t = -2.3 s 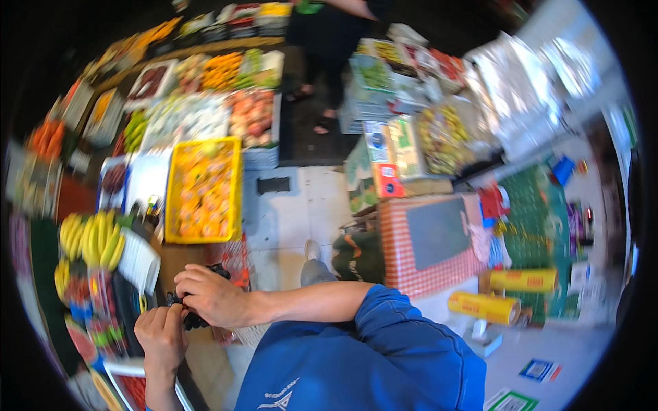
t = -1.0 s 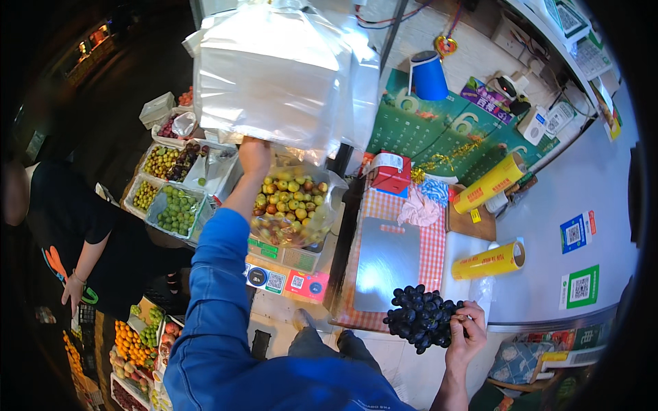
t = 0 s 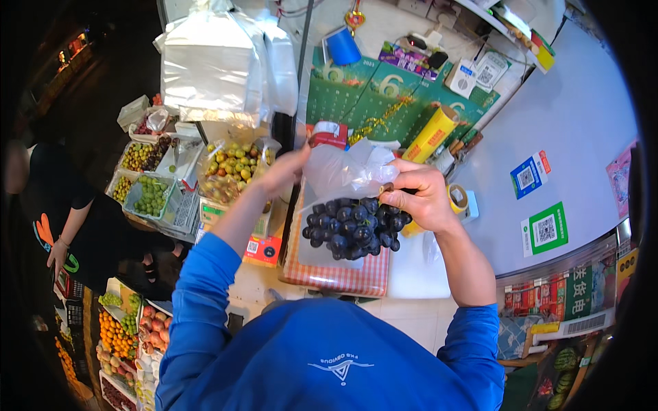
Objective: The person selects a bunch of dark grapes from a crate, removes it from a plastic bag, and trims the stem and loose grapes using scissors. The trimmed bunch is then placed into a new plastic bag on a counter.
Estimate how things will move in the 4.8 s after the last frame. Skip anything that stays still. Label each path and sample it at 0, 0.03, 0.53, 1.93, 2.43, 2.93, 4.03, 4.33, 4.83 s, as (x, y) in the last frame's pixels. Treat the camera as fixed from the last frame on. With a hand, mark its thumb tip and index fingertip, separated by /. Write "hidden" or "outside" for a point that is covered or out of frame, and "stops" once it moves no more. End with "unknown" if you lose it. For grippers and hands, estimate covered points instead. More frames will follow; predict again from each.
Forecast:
bunch of dark grapes: (353, 227) (351, 228) (338, 205) (366, 155) (404, 203) (437, 210) (324, 242) (333, 243) (333, 242)
clear plastic bag: (347, 171) (346, 169) (281, 141) (247, 91) (336, 185) (331, 218) (311, 260) (310, 250) (315, 247)
left hand: (316, 142)/(324, 146) (317, 152)/(325, 158) (213, 120)/(225, 119) (161, 80)/(154, 90) (326, 150)/(319, 144) (329, 178)/(329, 188) (280, 236)/(279, 234) (320, 250)/(321, 238) (324, 253)/(324, 245)
right hand: (381, 202)/(381, 193) (380, 199)/(379, 189) (367, 160)/(362, 153) (396, 101)/(389, 97) (429, 167)/(425, 161) (466, 192)/(463, 188) (349, 227)/(346, 225) (356, 229)/(352, 228) (354, 231)/(349, 229)

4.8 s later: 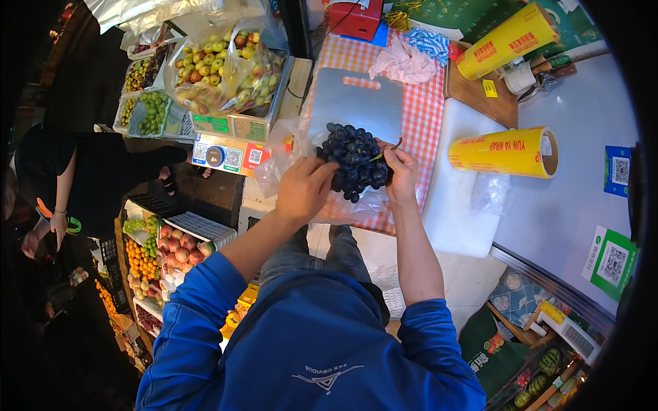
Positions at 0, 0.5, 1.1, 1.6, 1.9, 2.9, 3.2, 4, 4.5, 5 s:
bunch of dark grapes: (353, 161) (356, 161) (348, 160) (350, 160) (340, 161) (326, 169) (321, 175) (322, 177) (268, 201) (304, 185)
clear plastic bag: (324, 170) (326, 171) (334, 172) (331, 172) (331, 170) (320, 166) (327, 174) (314, 172) (284, 192) (309, 163)
left hand: (334, 182)/(335, 171) (345, 180)/(342, 166) (314, 156)/(311, 148) (331, 160)/(326, 149) (301, 125)/(287, 120) (304, 106)/(285, 112) (315, 107)/(309, 117) (266, 106)/(274, 117) (240, 237)/(242, 236) (339, 347)/(340, 348)
right hand: (385, 149)/(379, 144) (382, 148)/(377, 142) (382, 149)/(377, 144) (379, 150)/(374, 145) (377, 152)/(373, 147) (343, 147)/(338, 146) (331, 145)/(329, 142) (383, 199)/(371, 179) (328, 157)/(318, 153) (344, 88)/(337, 90)

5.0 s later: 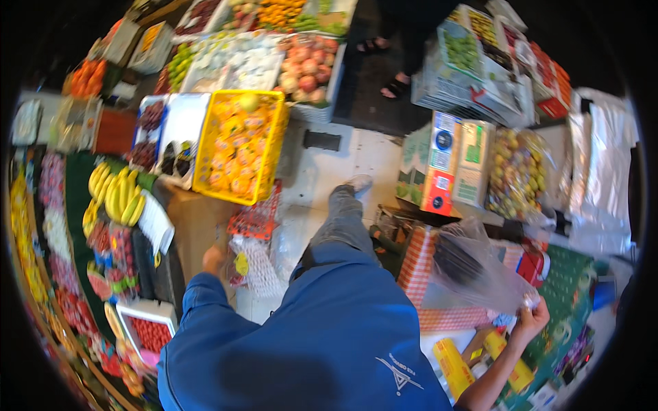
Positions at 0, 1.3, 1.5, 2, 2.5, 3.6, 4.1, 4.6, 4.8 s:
bunch of dark grapes: (459, 261) (490, 280) (476, 280) (469, 302) (473, 297) (540, 187) (521, 171) stops
clear plastic bag: (477, 269) (498, 299) (487, 301) (481, 318) (485, 314) (538, 185) (522, 165) (532, 169) (531, 171)
bag of yellow-green jujubes: (517, 175) (517, 175) (517, 175) (517, 175) (522, 174) (416, 127) (357, 138) (362, 137) (364, 140)
left hand: (222, 256)/(218, 256) (534, 169)/(554, 156) (547, 171)/(563, 154) (535, 161)/(553, 151) (540, 207)/(536, 191) (439, 104)/(435, 104) (349, 109)/(346, 111) (349, 129)/(347, 132) (350, 143)/(349, 146)
right hand: (524, 303)/(525, 300) (518, 350)/(522, 348) (505, 359)/(505, 360) (498, 372)/(498, 371) (492, 361)/(497, 358) (579, 206)/(575, 207) (565, 165)/(563, 167) (559, 189)/(569, 185) (471, 183)/(483, 170)

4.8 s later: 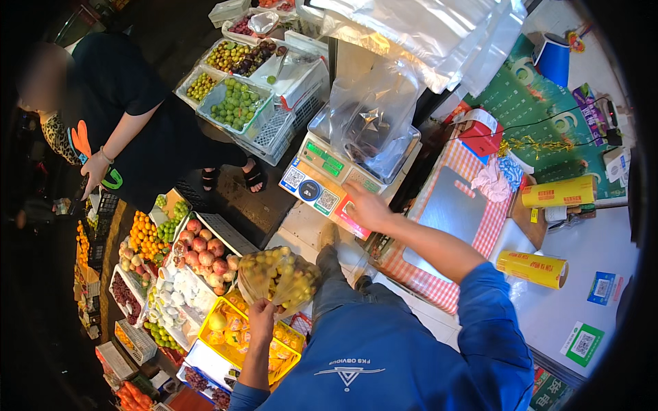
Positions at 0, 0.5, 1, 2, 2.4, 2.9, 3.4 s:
bag of yellow-green jujubes: (279, 279) (280, 284) (281, 283) (294, 289) (304, 306) (405, 272) (456, 242)
left hand: (273, 306)/(275, 310) (275, 312)/(277, 313) (276, 311)/(276, 314) (294, 316)/(296, 320) (278, 313)/(281, 318) (446, 311)/(444, 305) (519, 245)/(509, 242)
right hand: (355, 202)/(349, 179) (358, 202)/(353, 179) (363, 207)/(357, 183) (372, 252)/(375, 244) (369, 271)/(370, 258) (431, 249)/(406, 243) (497, 246)/(482, 234)

